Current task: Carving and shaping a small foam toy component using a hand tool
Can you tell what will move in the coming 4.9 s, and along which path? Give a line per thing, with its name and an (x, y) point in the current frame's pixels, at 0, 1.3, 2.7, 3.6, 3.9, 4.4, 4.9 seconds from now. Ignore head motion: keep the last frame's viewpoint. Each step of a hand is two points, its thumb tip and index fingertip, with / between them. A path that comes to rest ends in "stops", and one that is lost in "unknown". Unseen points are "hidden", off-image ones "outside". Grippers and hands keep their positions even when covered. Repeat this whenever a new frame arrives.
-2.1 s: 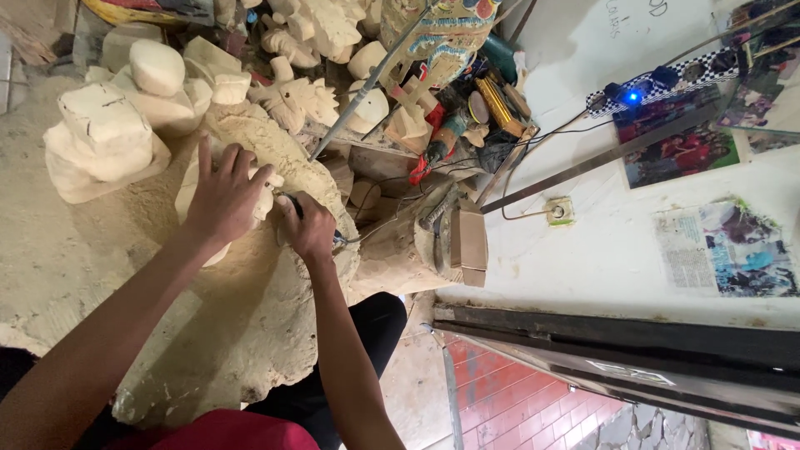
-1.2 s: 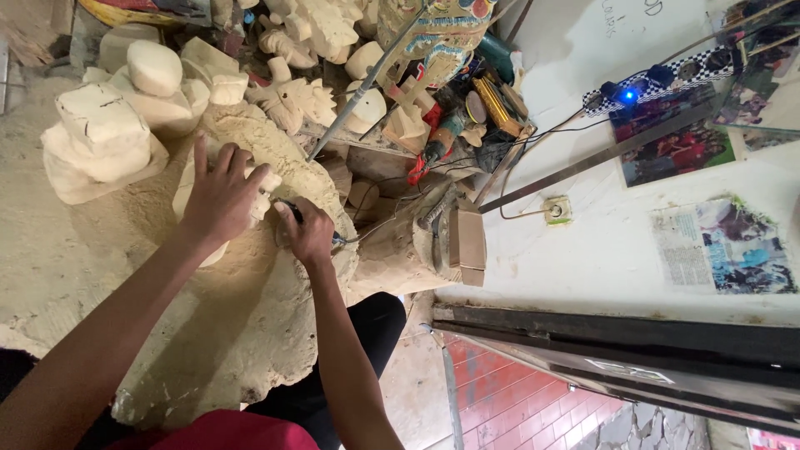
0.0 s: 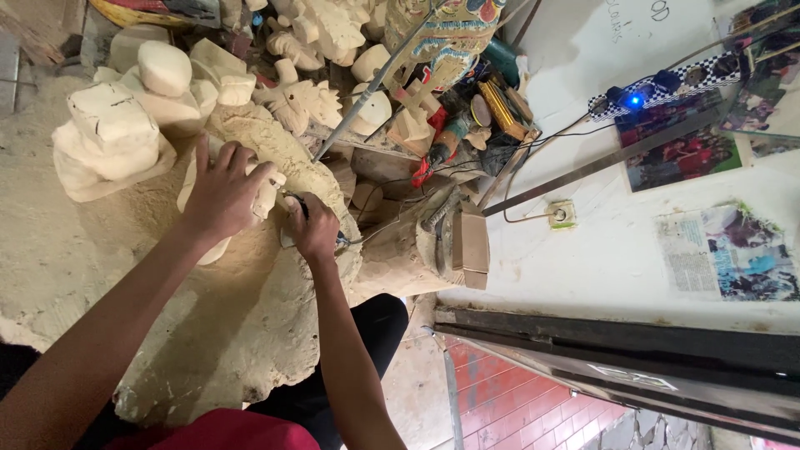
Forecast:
cream carved foam figure: (230, 195) (229, 192) (232, 175) stops
left hand: (252, 197)/(267, 168) (249, 211)/(262, 164) (242, 183)/(267, 162) (250, 183)/(267, 162) stops
right hand: (289, 197)/(295, 199) (274, 217)/(288, 220) (282, 191)/(289, 194) (281, 190)/(289, 194) (281, 190)/(289, 194) (279, 196)/(285, 196) (280, 200)/(287, 206)

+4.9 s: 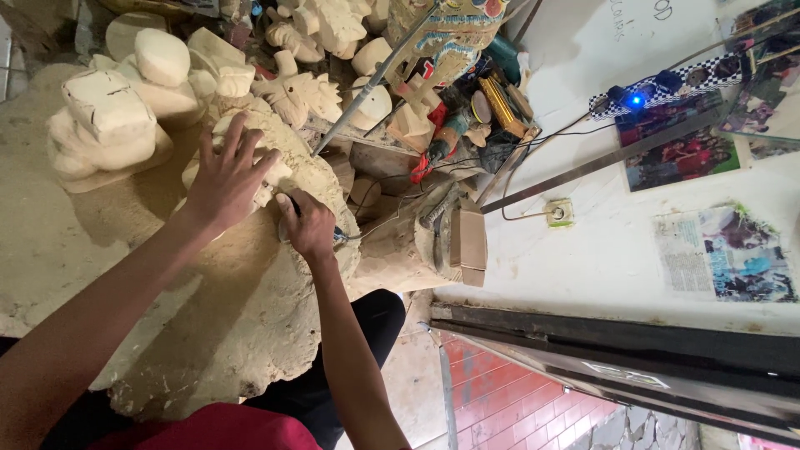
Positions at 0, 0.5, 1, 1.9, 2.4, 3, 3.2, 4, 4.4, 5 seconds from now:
right hand: (278, 195)/(285, 201) (273, 200)/(283, 206) (284, 185)/(292, 189) (291, 183)/(298, 184) (277, 191)/(286, 191) (277, 194)/(288, 199) (284, 188)/(293, 188) (277, 195)/(286, 197) (274, 205)/(283, 209) (273, 204)/(283, 206)

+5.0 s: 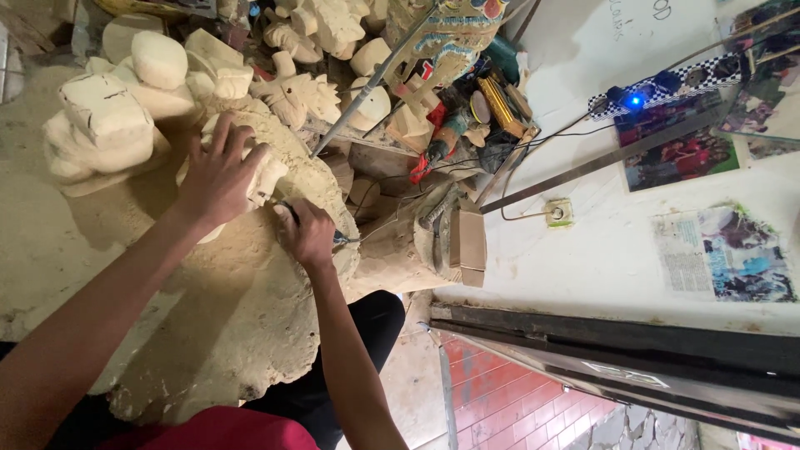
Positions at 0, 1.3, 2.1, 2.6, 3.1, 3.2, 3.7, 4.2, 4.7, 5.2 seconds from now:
left hand: (236, 173)/(261, 150) (246, 206)/(259, 151) (255, 205)/(269, 165) (256, 207)/(269, 166) (253, 205)/(264, 164) (254, 207)/(266, 163) (248, 204)/(261, 159) stops
right hand: (273, 207)/(283, 208) (289, 200)/(298, 195) (277, 207)/(284, 208) stops

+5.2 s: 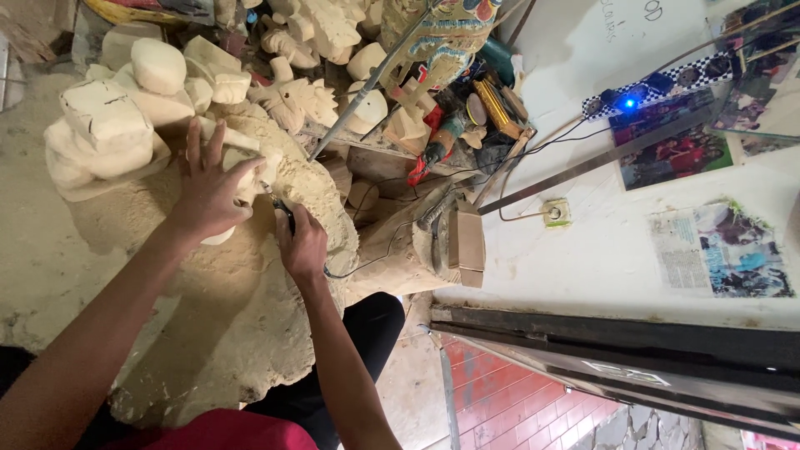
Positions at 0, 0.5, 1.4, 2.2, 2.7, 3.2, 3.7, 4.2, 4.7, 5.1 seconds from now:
cream carved foam figure: (230, 175) (229, 176) (235, 176) (235, 178) (239, 178) (244, 186) (245, 188) (243, 188) (236, 188) (235, 197)
black corded rotary carving tool: (291, 220) (290, 221) (297, 215) (300, 215) (303, 212) (305, 213) (305, 216) (302, 215) (311, 216) (311, 202)
left hand: (244, 207)/(261, 163) (244, 209)/(261, 162) (253, 214)/(243, 142) (263, 209)/(251, 137) (263, 201)/(236, 121) (257, 212)/(252, 131) (259, 217)/(258, 137) (257, 216)/(256, 136) (245, 220)/(259, 138) (233, 223)/(262, 153)
right hand: (275, 212)/(282, 211) (276, 215)/(284, 217) (282, 208)/(288, 203) (286, 206)/(293, 202) (292, 203)/(297, 202) (294, 202)/(300, 199) (296, 204)/(300, 197) (290, 204)/(299, 199) (297, 205)/(303, 196) (295, 191)/(302, 186)

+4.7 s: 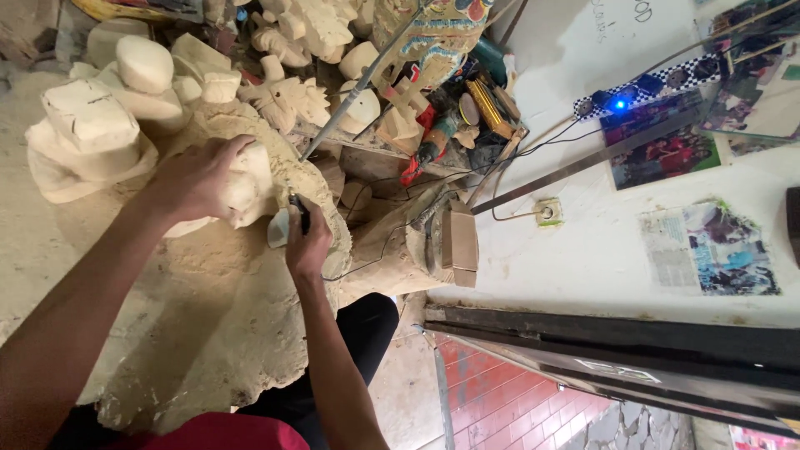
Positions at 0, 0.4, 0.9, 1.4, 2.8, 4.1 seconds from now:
black corded rotary carving tool: (304, 216) (304, 202) (305, 201) (303, 207) (297, 227) (287, 220)
left hand: (237, 221)/(251, 138) (224, 223)/(254, 153) (237, 222)/(259, 154) (237, 220)/(260, 154) (239, 218)/(246, 152) (238, 224)/(236, 157)
right hand: (290, 206)/(296, 196) (288, 191)/(294, 186) (288, 191)/(300, 202) (284, 197)/(298, 211) (278, 220)/(287, 222) (270, 211)/(280, 208)

